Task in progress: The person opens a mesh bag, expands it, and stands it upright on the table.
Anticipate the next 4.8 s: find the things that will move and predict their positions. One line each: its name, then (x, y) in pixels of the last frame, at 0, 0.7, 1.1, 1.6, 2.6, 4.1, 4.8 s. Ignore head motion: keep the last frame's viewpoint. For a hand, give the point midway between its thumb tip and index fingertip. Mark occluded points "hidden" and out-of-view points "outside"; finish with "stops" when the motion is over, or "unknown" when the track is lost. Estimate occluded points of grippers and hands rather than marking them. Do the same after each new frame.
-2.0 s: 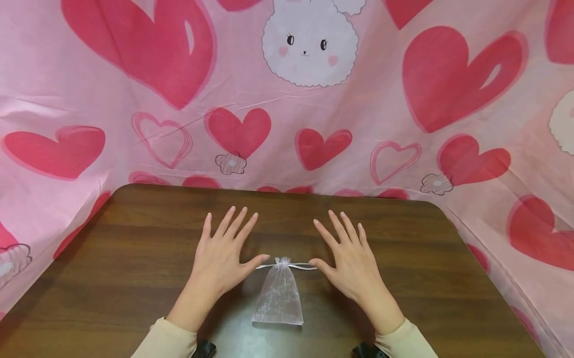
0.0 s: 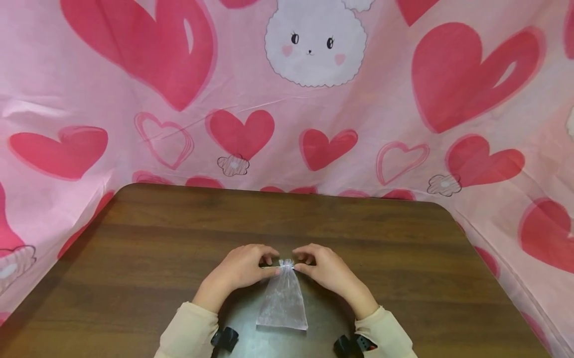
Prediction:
sheer white mesh drawstring bag: (283, 297) (280, 312) (278, 307) (279, 288) (285, 272) (288, 266) (288, 267)
left hand: (279, 267) (278, 279) (281, 274) (281, 261) (284, 247) (282, 242) (279, 242)
right hand: (293, 262) (292, 278) (294, 273) (293, 257) (297, 248) (305, 246) (309, 247)

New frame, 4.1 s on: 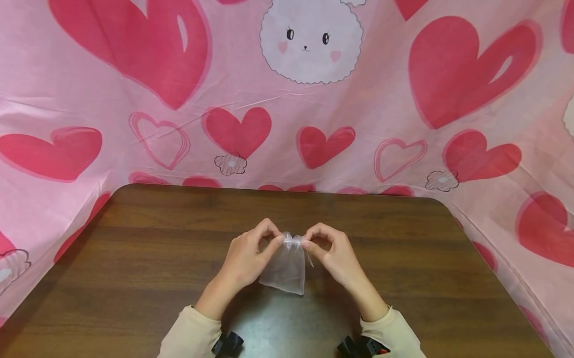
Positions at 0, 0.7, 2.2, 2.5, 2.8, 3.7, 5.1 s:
sheer white mesh drawstring bag: (286, 265) (286, 265) (289, 262) (290, 260) (291, 256) (288, 246) (284, 254)
left hand: (280, 241) (278, 241) (273, 242) (273, 242) (273, 241) (273, 239) (269, 233)
right hand: (303, 244) (307, 245) (315, 244) (315, 245) (315, 244) (318, 236) (306, 245)

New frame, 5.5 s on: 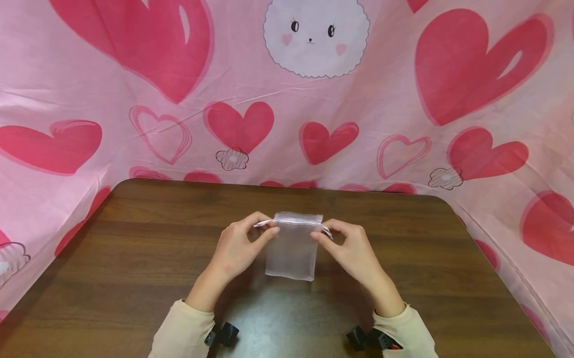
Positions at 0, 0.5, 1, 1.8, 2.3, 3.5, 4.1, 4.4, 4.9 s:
sheer white mesh drawstring bag: (294, 247) (294, 238) (290, 233) (299, 219) (293, 217) (304, 230) (293, 242) (296, 243) (299, 248)
right hand: (313, 238) (316, 233) (308, 242) (316, 229) (309, 235) (323, 223) (327, 221) (322, 223) (309, 234)

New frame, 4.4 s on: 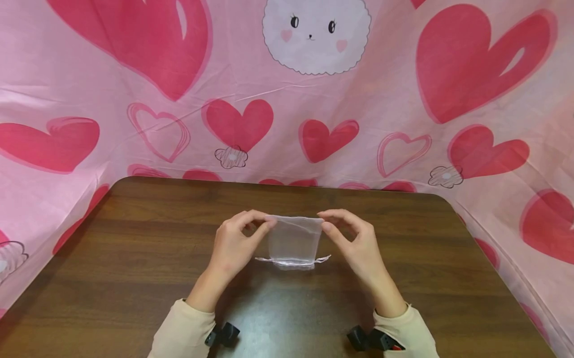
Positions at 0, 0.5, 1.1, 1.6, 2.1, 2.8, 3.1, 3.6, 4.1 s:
sheer white mesh drawstring bag: (295, 243) (299, 247) (294, 248) (294, 250) (294, 259) (292, 246) (292, 239) stops
left hand: (273, 224) (281, 232) (285, 241) (290, 239) (293, 252) (284, 238) (280, 230) (285, 236) (288, 238)
right hand: (322, 222) (309, 234) (304, 240) (303, 243) (300, 251) (310, 231) (311, 228) (298, 239) (298, 241)

